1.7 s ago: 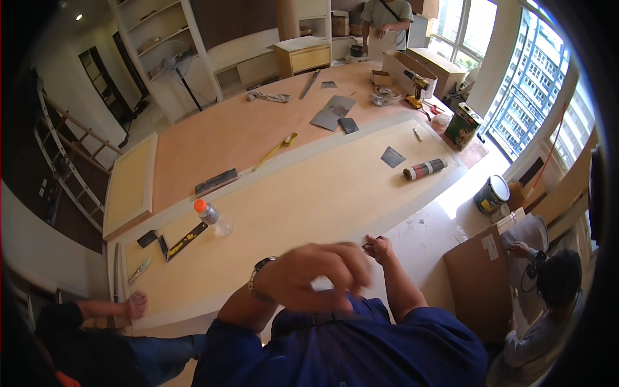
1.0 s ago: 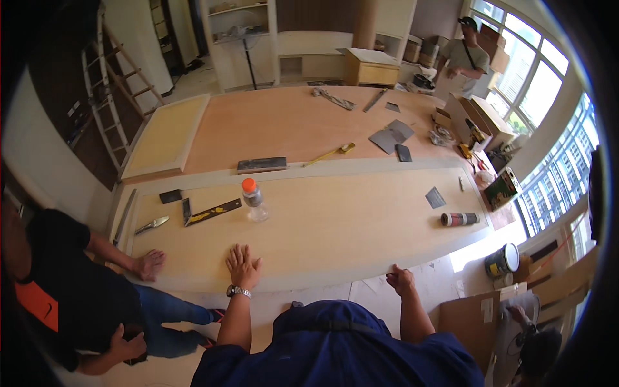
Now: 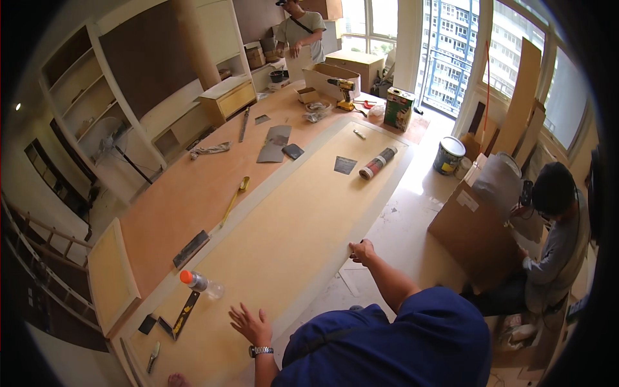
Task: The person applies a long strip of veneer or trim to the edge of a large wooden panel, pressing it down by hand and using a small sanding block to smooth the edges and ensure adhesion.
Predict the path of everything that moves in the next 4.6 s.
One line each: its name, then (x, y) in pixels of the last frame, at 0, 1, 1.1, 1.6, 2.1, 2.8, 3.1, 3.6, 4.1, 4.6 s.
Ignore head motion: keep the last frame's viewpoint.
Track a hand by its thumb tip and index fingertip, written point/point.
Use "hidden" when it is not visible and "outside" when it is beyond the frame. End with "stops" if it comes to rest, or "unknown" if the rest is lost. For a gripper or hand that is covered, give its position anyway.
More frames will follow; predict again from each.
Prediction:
left hand: (258, 311)/(237, 306) (180, 280)/(163, 274) (193, 277)/(180, 270) (183, 271)/(184, 270) (176, 265)/(186, 268) (181, 262)/(187, 268) (176, 262)/(184, 263) (179, 266)/(181, 267) (172, 264)/(180, 263) (184, 263)/(174, 266)

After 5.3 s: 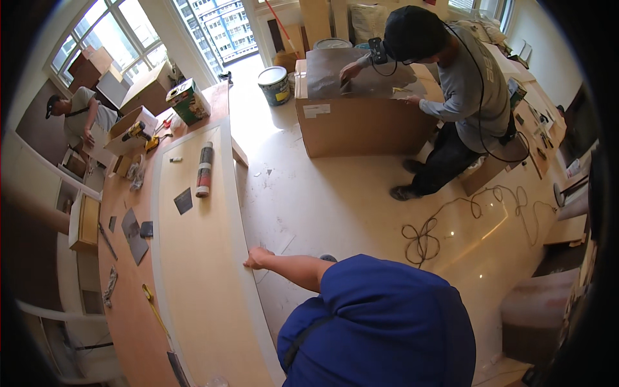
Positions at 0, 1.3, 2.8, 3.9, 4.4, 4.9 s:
clear plastic bottle with orange cap: hidden hidden (373, 229) (280, 173) (246, 155) (217, 130)
left hand: (203, 379)/(193, 386) (268, 306)/(254, 306) (225, 301)/(208, 307) (264, 209)/(251, 206) (258, 155)/(242, 152) (225, 132)/(208, 130)
right hand: (245, 263)/(253, 260) (379, 277)/(375, 275) (373, 243)/(376, 224) (283, 186)/(278, 169) (262, 150)/(245, 144) (201, 90)/(200, 73)

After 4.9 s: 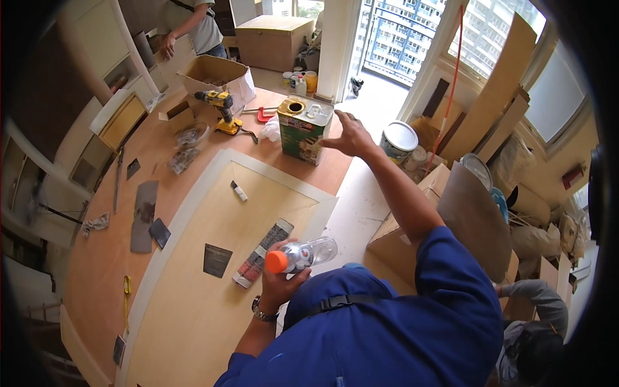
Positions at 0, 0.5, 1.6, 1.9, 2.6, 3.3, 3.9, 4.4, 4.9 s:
clear plastic bottle with orange cap: (301, 255) (250, 288) outside outside outside outside outside (346, 366) (316, 362)
left hand: (309, 270)/(291, 243) (273, 286)/(238, 282) outside outside outside outside unknown
right hand: (322, 145)/(337, 112) (274, 222)/(277, 224) (242, 341)/(223, 346) (245, 338)/(226, 342) (245, 363)/(236, 360) outside outside (342, 367)/(343, 359) (316, 363)/(317, 355)

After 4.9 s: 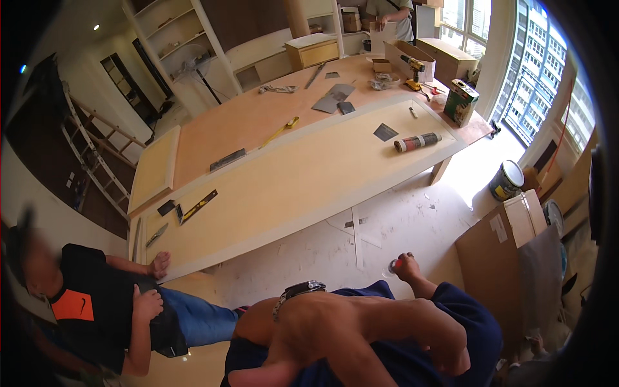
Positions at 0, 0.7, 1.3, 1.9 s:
clear plastic bottle with orange cap: (396, 266) (396, 264) (396, 275) (351, 280)
left hand: (257, 383)/outside (382, 283)/(449, 282) (346, 368)/(350, 355) (348, 298)/(339, 283)
right hand: (396, 266)/(400, 259) (396, 266)/(399, 259) (396, 277)/(400, 268) (351, 288)/(347, 267)

